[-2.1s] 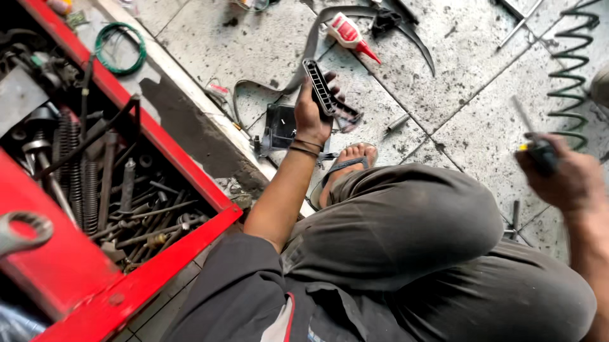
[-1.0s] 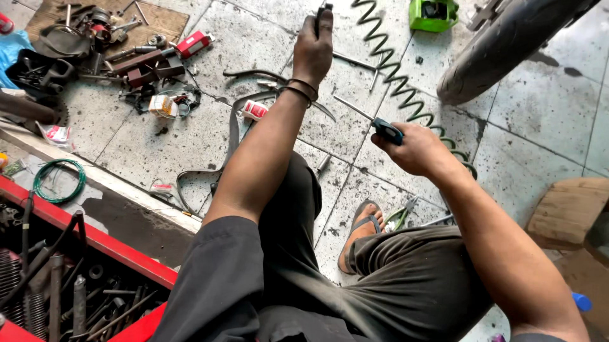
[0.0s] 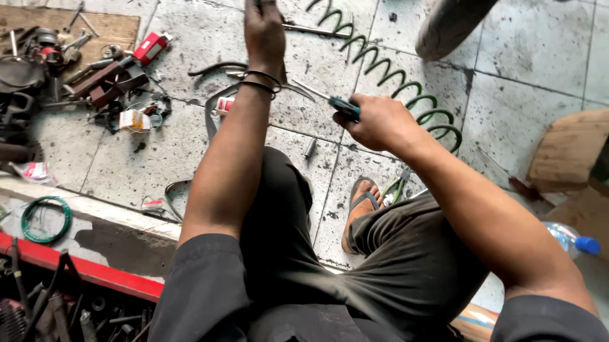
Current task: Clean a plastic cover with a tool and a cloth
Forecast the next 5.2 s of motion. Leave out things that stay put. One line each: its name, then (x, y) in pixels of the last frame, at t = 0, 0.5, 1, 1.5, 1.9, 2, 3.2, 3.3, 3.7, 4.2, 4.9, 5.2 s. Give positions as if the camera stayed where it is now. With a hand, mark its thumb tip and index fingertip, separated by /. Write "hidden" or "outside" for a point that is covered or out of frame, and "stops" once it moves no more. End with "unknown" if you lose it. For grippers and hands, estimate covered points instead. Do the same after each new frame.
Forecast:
black plastic cover: (266, 11) (280, 41) (278, 36) (277, 39) (284, 44) (287, 46) (291, 51) (290, 51) (295, 51) stops
teal air blow gun with coiled green hose: (344, 108) (339, 101) (335, 97) (338, 99) (339, 93) (340, 88) (353, 96) (356, 87) (362, 72) (358, 80) (364, 67) (365, 67)
left hand: outside/(275, 8) outside outside/(276, 2) outside/(270, 6) outside/(284, 11) outside/(289, 15) (283, 0)/(292, 23) (285, 3)/(293, 24) (291, 6)/(299, 28) (294, 8)/(302, 27) (298, 11)/(305, 32) (302, 15)/(306, 33)
right hand: (335, 116)/(352, 115) (333, 111)/(350, 112) (327, 110)/(341, 111) (328, 111)/(344, 116) (327, 101)/(346, 103) (327, 97)/(345, 100) (336, 107)/(352, 115) (341, 102)/(351, 107) (345, 82)/(358, 91) (344, 90)/(356, 103) (347, 74)/(362, 91) (351, 74)/(365, 87)

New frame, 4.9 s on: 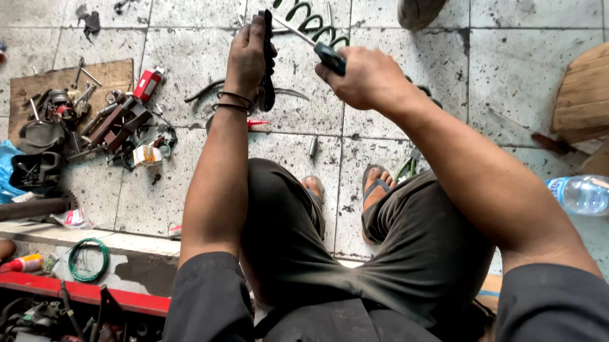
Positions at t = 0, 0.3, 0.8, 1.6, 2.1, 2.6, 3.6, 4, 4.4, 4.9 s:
teal air blow gun with coiled green hose: (330, 59) (332, 59) (329, 72) (337, 80) (333, 91) (338, 75) (331, 81) (322, 98) (333, 103) (329, 106)
left hand: (258, 19)/(271, 37) (263, 22)/(273, 38) (261, 21)/(273, 37) (256, 19)/(268, 34) (252, 17)/(265, 32) (251, 18)/(265, 33) (254, 16)/(268, 30) (238, 12)/(258, 24) stops
right hand: (315, 71)/(335, 83) (318, 70)/(337, 79) (314, 90)/(336, 100) (323, 104)/(348, 110) (322, 104)/(335, 107) (325, 77)/(342, 78) (324, 110)/(315, 94) (312, 115)/(330, 120) (320, 116)/(338, 120) (322, 124)/(340, 120)

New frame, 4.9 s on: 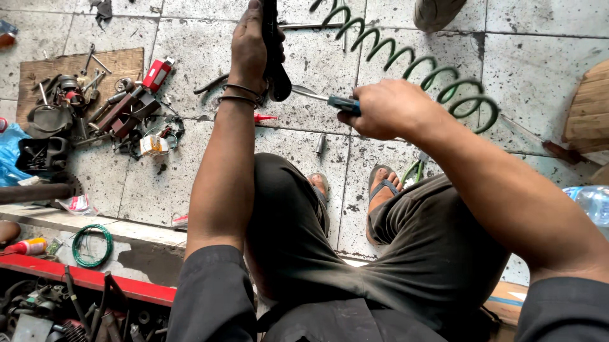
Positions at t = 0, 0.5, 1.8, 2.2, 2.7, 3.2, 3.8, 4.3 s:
teal air blow gun with coiled green hose: (344, 105) (341, 104) (345, 108) (337, 98) (347, 107) (340, 108) (332, 91) (353, 52)
left hand: (253, 3)/(272, 17) (252, 3)/(270, 17) (253, 12)/(271, 19) (256, 9)/(273, 19) (253, 7)/(273, 21) (252, 6)/(273, 23) (258, 9)/(277, 26) (268, 10)/(284, 23)
right hand: (338, 122)/(354, 120) (333, 122)/(353, 126) (333, 126)/(360, 130) (324, 114)/(348, 116) (338, 123)/(360, 125) (331, 126)/(351, 122) (320, 108)/(342, 106) (334, 63)/(352, 64)

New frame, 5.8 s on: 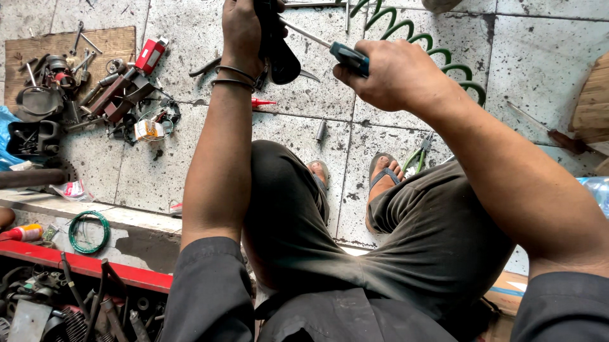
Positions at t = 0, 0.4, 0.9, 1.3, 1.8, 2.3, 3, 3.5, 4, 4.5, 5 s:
black plastic cover: (275, 36) (272, 35) (274, 35) (275, 35) (274, 33) (272, 35) (276, 36) (280, 38) (285, 44) (283, 45) (275, 42)
teal air blow gun with coiled green hose: (349, 58) (352, 75) (346, 87) (349, 83) (352, 86) (351, 82) (348, 76) (343, 70) (361, 32) (360, 46) (351, 81)
left hand: outside outside outside outside outside (252, 1)/outside outside (263, 5)/outside outside/(290, 7) (274, 3)/(288, 7) (260, 1)/(270, 5)
right hand: (332, 72)/(361, 74) (340, 90)/(369, 89) (331, 104)/(358, 107) (334, 101)/(362, 105) (337, 104)/(370, 112) (337, 95)/(366, 95) (332, 96)/(355, 100) (327, 87)/(357, 86) (341, 44)/(373, 46) (343, 55)/(373, 57) (339, 92)/(368, 86)

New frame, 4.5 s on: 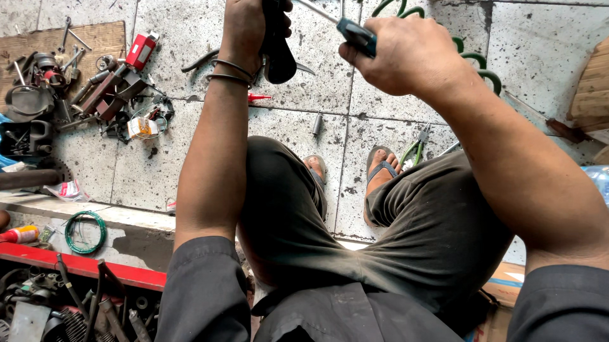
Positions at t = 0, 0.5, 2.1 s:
teal air blow gun with coiled green hose: (356, 36) (347, 73) (354, 65)
right hand: (338, 45)/(370, 47) (335, 84)/(365, 78) (336, 82)/(369, 80)

